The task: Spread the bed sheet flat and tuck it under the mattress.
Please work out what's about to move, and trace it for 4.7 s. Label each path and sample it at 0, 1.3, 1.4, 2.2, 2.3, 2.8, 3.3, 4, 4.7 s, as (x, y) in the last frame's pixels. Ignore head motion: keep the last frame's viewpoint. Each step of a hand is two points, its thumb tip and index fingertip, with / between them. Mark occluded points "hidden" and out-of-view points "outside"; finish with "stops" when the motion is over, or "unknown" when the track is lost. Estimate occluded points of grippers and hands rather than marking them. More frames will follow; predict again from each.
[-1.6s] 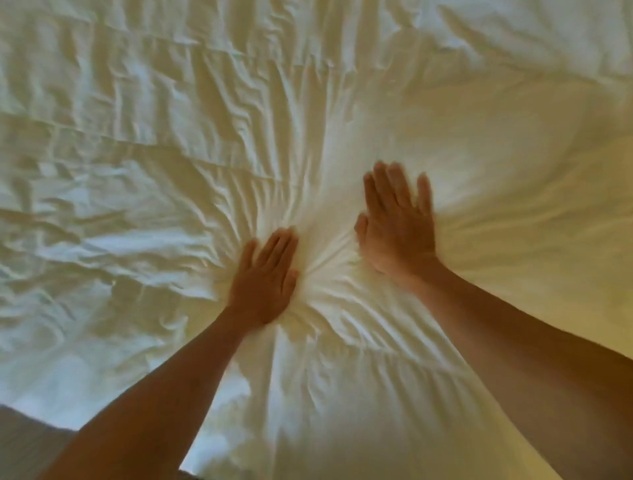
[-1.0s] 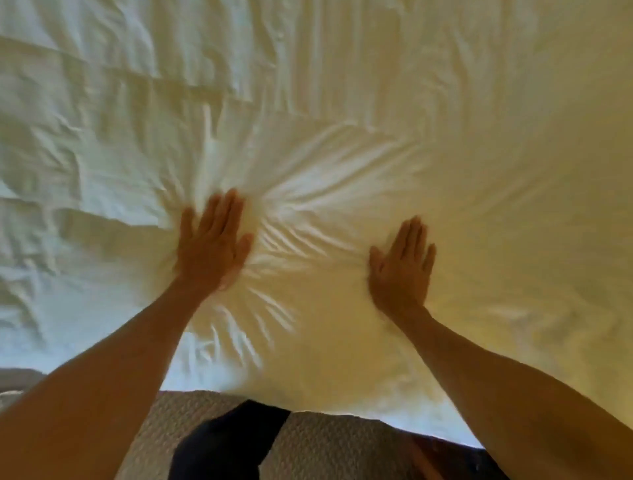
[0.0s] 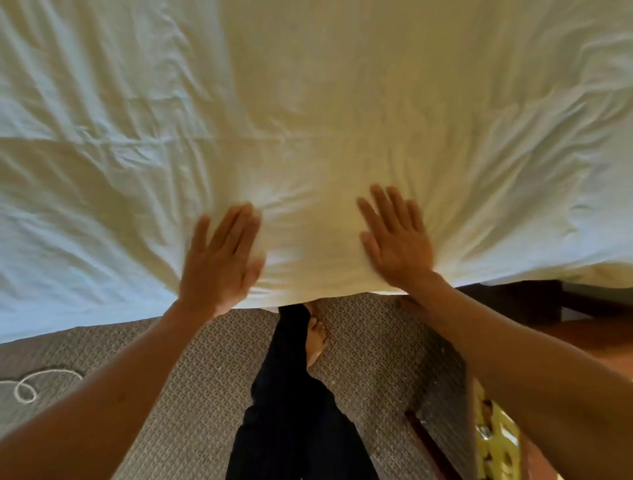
white quilted duvet: (316, 119) outside outside outside outside outside outside outside outside
left hand: (258, 254)/(250, 215) outside outside outside outside outside outside outside outside
right hand: (363, 233)/(364, 198) outside outside outside outside outside outside outside outside

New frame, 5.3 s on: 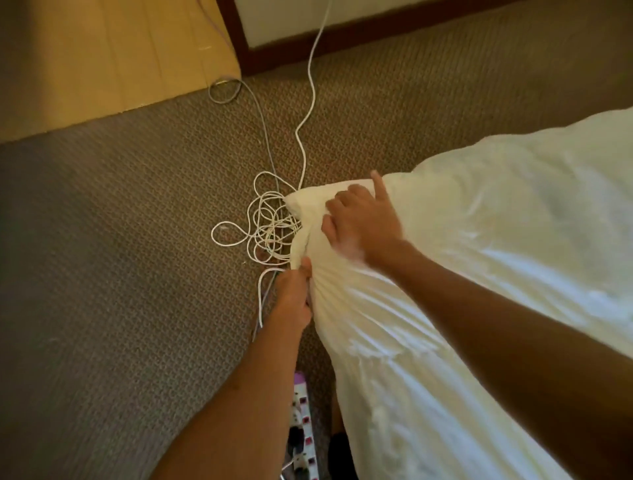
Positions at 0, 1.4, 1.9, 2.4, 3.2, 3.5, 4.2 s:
white quilted duvet: (514, 267) hidden hidden hidden outside outside outside
left hand: (312, 263)/(317, 268) (294, 275)/(325, 295) unknown
right hand: (328, 215)/(340, 215) (431, 296)/(424, 278) unknown

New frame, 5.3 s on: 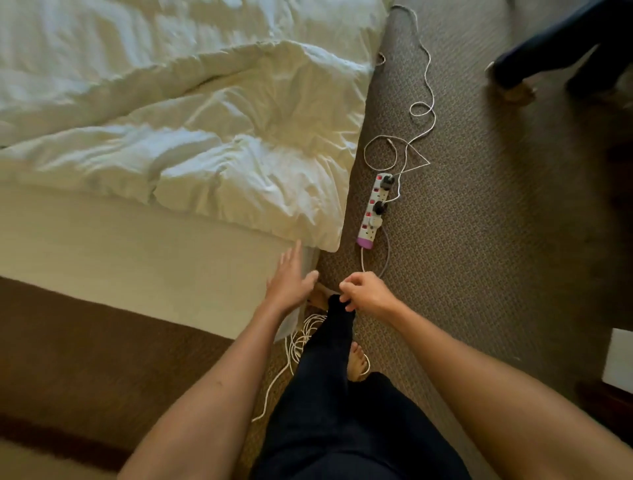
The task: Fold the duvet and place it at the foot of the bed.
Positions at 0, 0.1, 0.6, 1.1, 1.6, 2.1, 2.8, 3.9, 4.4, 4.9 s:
white quilted duvet: (178, 89) (178, 89) (178, 89) (178, 89) (178, 89) (178, 89) (45, 36) (163, 30) (195, 36) (218, 45)
left hand: (316, 270)/(296, 240) (314, 307)/(290, 276) (210, 409)/(194, 372) outside/(10, 384) outside outside outside/(5, 87) outside (106, 4)/outside (195, 64)/(197, 43)
right hand: (342, 284)/(339, 290) (346, 302)/(343, 309) (261, 392)/(261, 412) (52, 391)/(74, 401) outside outside (16, 101)/(19, 113) (160, 23)/(174, 29) (201, 29)/(212, 23) (228, 66)/(247, 56)

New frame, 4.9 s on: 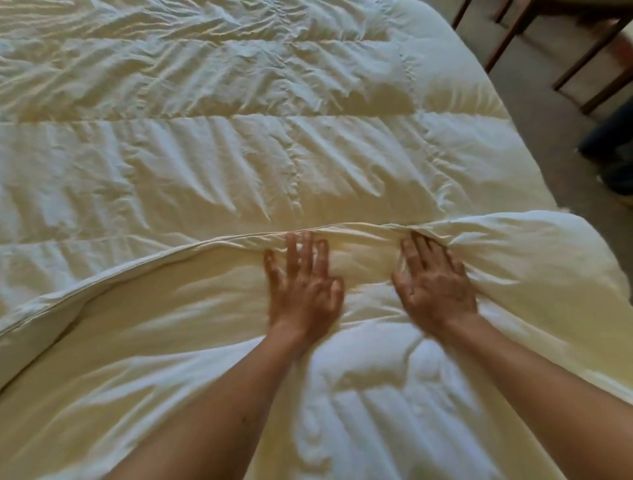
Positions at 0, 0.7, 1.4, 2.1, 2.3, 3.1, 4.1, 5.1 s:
white quilted duvet: (277, 218) (299, 224) (308, 224) (368, 214) (373, 220) (560, 282) (514, 210) (490, 252)
left hand: (337, 283)/(320, 248) (334, 281)/(315, 237) (418, 271)/(403, 232) (455, 271)/(448, 234) (457, 263)/(449, 231) outside (620, 289)/(567, 268) (583, 228)/(562, 191)
right hand: (398, 273)/(408, 245) (391, 275)/(400, 238) (447, 284)/(432, 252) (540, 253)/(533, 226) (560, 268)/(559, 239) outside outside/(607, 442) outside/(617, 374)

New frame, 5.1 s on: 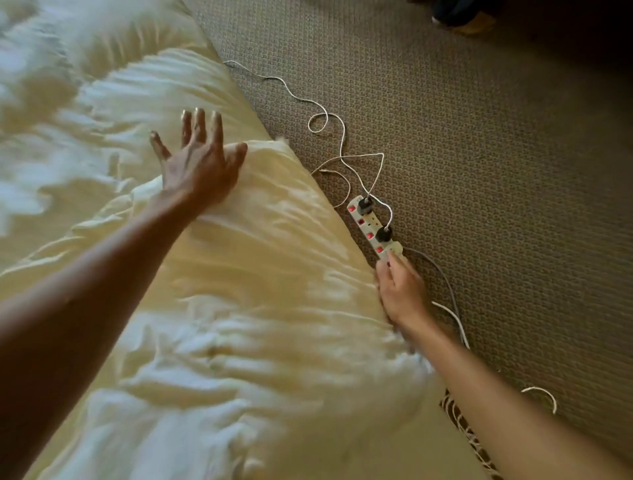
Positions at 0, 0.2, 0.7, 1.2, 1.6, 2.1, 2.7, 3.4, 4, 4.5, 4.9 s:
white quilted duvet: (139, 228) (105, 252) (28, 385) (26, 454) (32, 474) (92, 440) outside outside outside outside outside
left hand: (240, 147)/(214, 114) (272, 255)/(272, 218) outside/(180, 460) outside outside outside outside outside outside outside outside
right hand: (378, 258)/(382, 255) (331, 268)/(327, 235) (297, 444)/(277, 400) outside/(204, 472) (383, 412)/(412, 373) (296, 462)/(289, 442) outside outside outside outside outside

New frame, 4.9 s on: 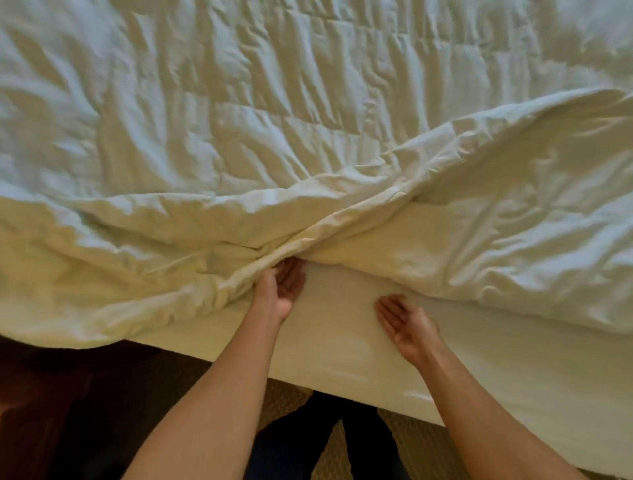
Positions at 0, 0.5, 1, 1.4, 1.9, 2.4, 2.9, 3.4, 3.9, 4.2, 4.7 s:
white quilted duvet: (316, 148) (199, 48) outside outside outside outside outside outside outside outside outside
left hand: (284, 263)/(290, 257) (120, 248)/(127, 260) outside/(5, 205) outside outside outside outside outside outside outside outside
right hand: (397, 299)/(388, 296) (228, 255)/(206, 205) (77, 239)/(68, 231) (39, 214)/(52, 165) outside/(25, 74) outside/(5, 38) outside outside outside outside outside

